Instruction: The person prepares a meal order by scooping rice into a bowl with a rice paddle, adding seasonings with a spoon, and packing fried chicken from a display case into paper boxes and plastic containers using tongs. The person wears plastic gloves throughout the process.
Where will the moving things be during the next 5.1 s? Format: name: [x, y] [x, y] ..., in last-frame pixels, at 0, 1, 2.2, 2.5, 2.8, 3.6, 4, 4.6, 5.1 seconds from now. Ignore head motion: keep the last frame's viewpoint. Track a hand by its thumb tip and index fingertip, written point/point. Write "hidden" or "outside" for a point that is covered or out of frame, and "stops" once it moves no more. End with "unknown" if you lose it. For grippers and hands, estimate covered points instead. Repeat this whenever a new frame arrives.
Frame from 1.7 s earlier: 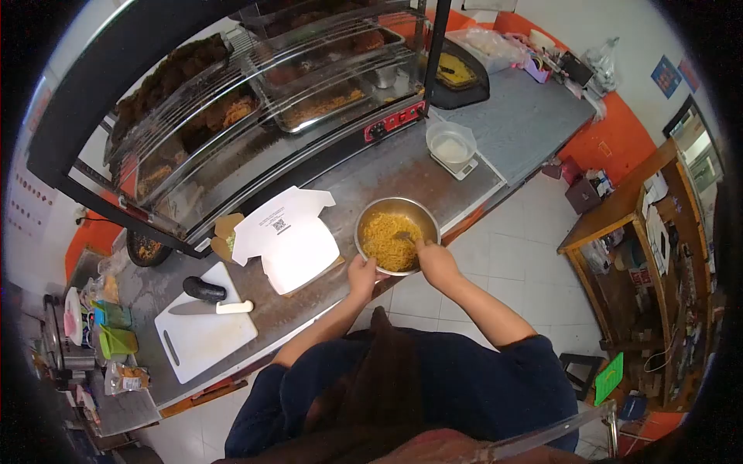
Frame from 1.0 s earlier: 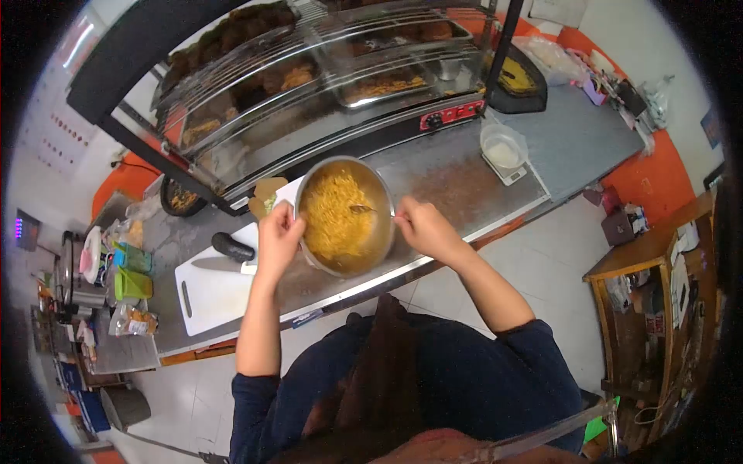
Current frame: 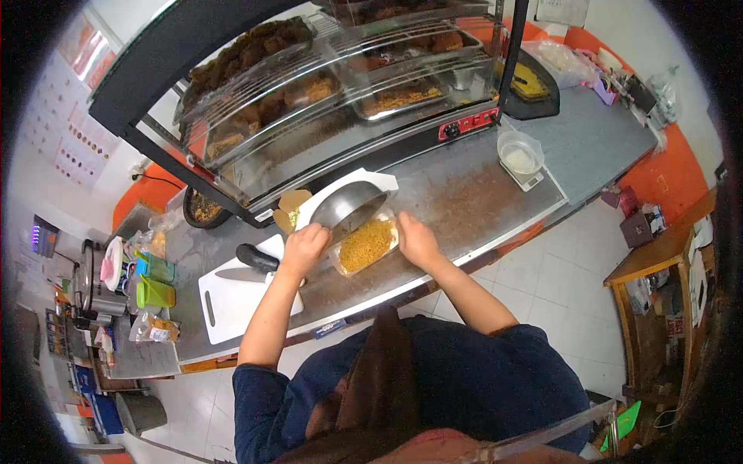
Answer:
metal spoon: [389, 218] [372, 229] [361, 228] [343, 212] [346, 206] [354, 187] [365, 190] [374, 189] [358, 217]
left hand: [327, 238]/[322, 238] [322, 242]/[315, 246] [302, 221]/[294, 233] [302, 220]/[295, 234] [297, 214]/[292, 229] [295, 214]/[292, 230] [294, 215]/[292, 229] [310, 221]/[303, 231] [322, 233]/[313, 240]
right hand: [400, 231]/[401, 226] [383, 234]/[384, 227] [371, 239]/[373, 234] [365, 227]/[366, 223] [377, 201]/[380, 200] [373, 200]/[373, 190] [373, 215]/[374, 210] [372, 215]/[374, 210] [385, 228]/[384, 221]

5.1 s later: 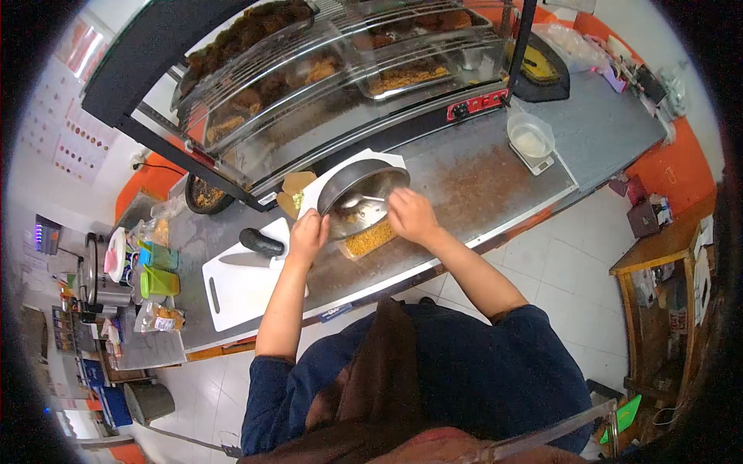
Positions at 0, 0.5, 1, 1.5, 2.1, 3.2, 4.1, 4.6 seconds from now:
steel mixing bowl: [362, 197] [365, 195] [367, 194] [364, 193] [352, 186] [271, 263] [260, 283] [287, 279]
metal spoon: [365, 200] [382, 210] [394, 202] [399, 200] hidden [395, 230] [383, 218] [409, 221]
left hand: [328, 217]/[318, 224] [334, 223]/[324, 231] [338, 225]/[328, 233] [334, 227]/[326, 232] [329, 206]/[318, 215] [245, 301]/[255, 312] [237, 320]/[247, 329] [252, 308]/[260, 322]
right hand: [392, 210]/[392, 203] [403, 218]/[401, 210] [403, 218]/[405, 213] [406, 213]/[410, 209] [411, 202]/[407, 193] [393, 236]/[389, 230] [377, 233]/[375, 229] [396, 226]/[399, 227]

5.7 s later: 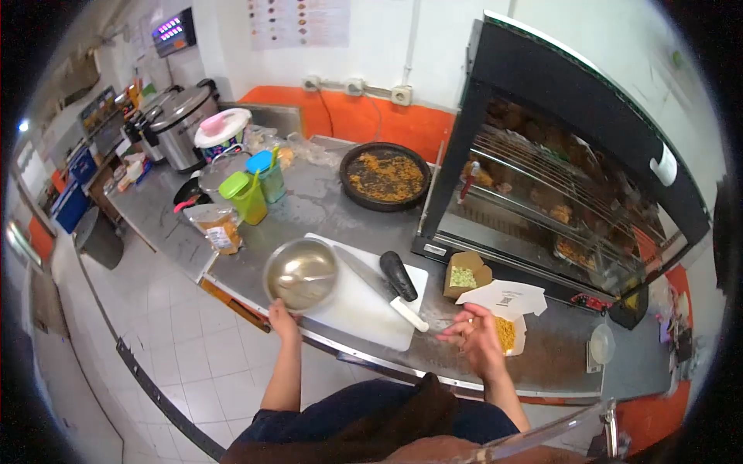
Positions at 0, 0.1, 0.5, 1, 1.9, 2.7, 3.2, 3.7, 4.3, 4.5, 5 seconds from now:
steel mixing bowl: [301, 275] [284, 262] [273, 235] stops
left hand: [280, 300]/[285, 303] [265, 285]/[272, 291] [266, 262]/[275, 267] [337, 230]/[330, 226] [316, 131]/[319, 132] [428, 282]/[430, 274] [512, 357]/[513, 345] [525, 371]/[518, 361] [564, 385]/[571, 382] [569, 390]/[575, 387] [597, 379]/[599, 378]
right hand: [471, 326]/[466, 304] [548, 359]/[534, 314] [627, 395]/[630, 363] [648, 394]/[662, 388] [479, 265]/[482, 264] [450, 302]/[438, 296] [557, 377]/[552, 371] [572, 381]/[567, 363] [594, 374]/[581, 354] [603, 382]/[601, 356] [585, 382]/[588, 373]

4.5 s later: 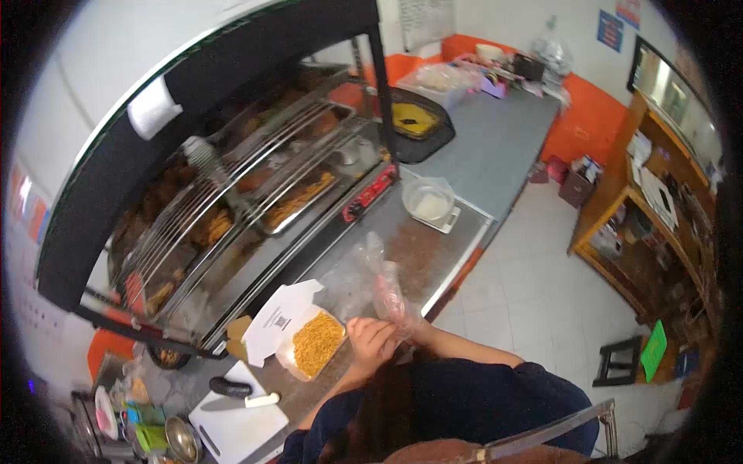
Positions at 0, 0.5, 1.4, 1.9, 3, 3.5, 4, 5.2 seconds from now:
metal tray of fried chicken bits: [276, 104] [276, 104] [276, 104] [273, 112] [346, 105] [388, 266] [385, 273] [385, 273]
sliding glass door with red handle: [290, 157] [290, 157] [299, 149] [212, 228] stops
left hand: [396, 331]/[394, 326] [441, 254]/[441, 249] [398, 295]/[392, 292] [385, 290]/[382, 286] [349, 345]/[347, 343] [326, 372]/[324, 369] [332, 385]/[329, 382] [349, 360]/[345, 357]
right hand: [394, 313]/[378, 275] [456, 242]/[449, 232] [369, 116]/[372, 102] [293, 80]/[280, 71] [402, 123]/[394, 118] [424, 287]/[419, 284] [407, 287]/[400, 270] [426, 211]/[424, 211]

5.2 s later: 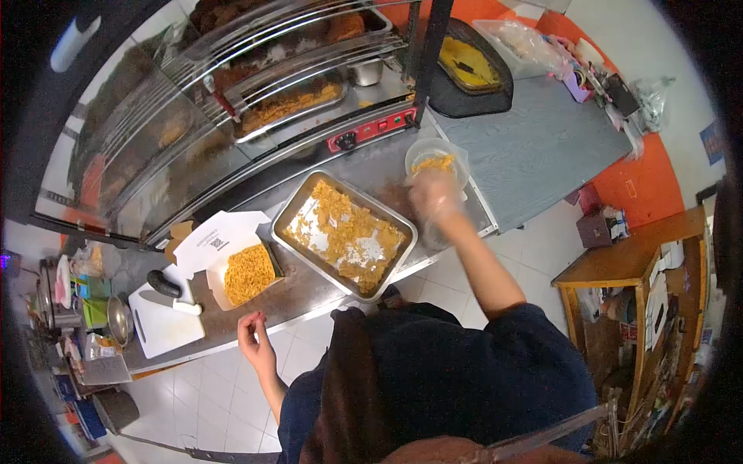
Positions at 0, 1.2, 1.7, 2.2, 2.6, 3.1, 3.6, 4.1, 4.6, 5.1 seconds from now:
clear round plastic container: [437, 165] [437, 165] [437, 165] [396, 192] [256, 243] [235, 245] [410, 168] [436, 178] stops
left hand: [259, 321]/[257, 316] [256, 321]/[255, 318] [235, 316]/[231, 312] [237, 308]/[234, 305] [263, 312]/[249, 310] [264, 312]/[248, 310] [247, 313]/[239, 307] [245, 325]/[230, 323] [249, 337]/[235, 334] [247, 322]/[232, 316]
right hand: [421, 190]/[419, 188] [481, 181]/[485, 176] [473, 183]/[474, 177] [427, 201]/[424, 198] [278, 253]/[280, 222] [257, 270]/[247, 237] [420, 195]/[420, 191] [368, 238]/[365, 221] [370, 228]/[370, 220] [493, 183]/[490, 177]

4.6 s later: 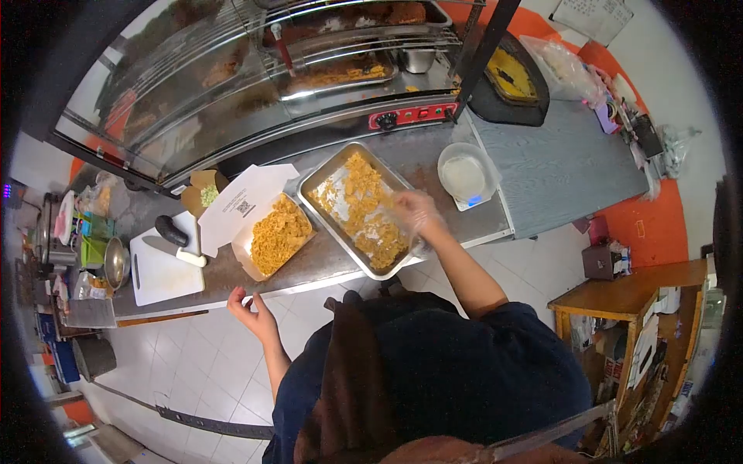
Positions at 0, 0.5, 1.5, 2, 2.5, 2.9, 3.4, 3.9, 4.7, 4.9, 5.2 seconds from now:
white paper takeout box: [266, 226] [266, 226] [266, 226] [266, 226] [266, 226] [266, 226] [266, 226] [271, 229] [269, 245] stops
clear round plastic container: [467, 172] [467, 172] [467, 172] [467, 172] [467, 172] [467, 172] [467, 172] [465, 171] [183, 181] [185, 182] [393, 143]
left hand: [255, 295]/[241, 289] [257, 279]/[243, 270] [298, 249]/[291, 238] [273, 288]/[263, 282] [290, 281]/[282, 274] [299, 280]/[292, 274] [265, 248]/[254, 240] [222, 227]/[212, 213] [250, 285]/[246, 273] [245, 286]/[243, 273] [227, 279]/[215, 260]
right hand: [398, 207]/[399, 199] [519, 187]/[518, 181] [433, 221]/[431, 214] [398, 235]/[395, 226] [396, 204]/[386, 202] [488, 173]/[487, 174] [522, 183]/[518, 183] [483, 194]/[487, 183] [198, 199]/[184, 168] [204, 200]/[188, 174] [402, 170]/[420, 161]

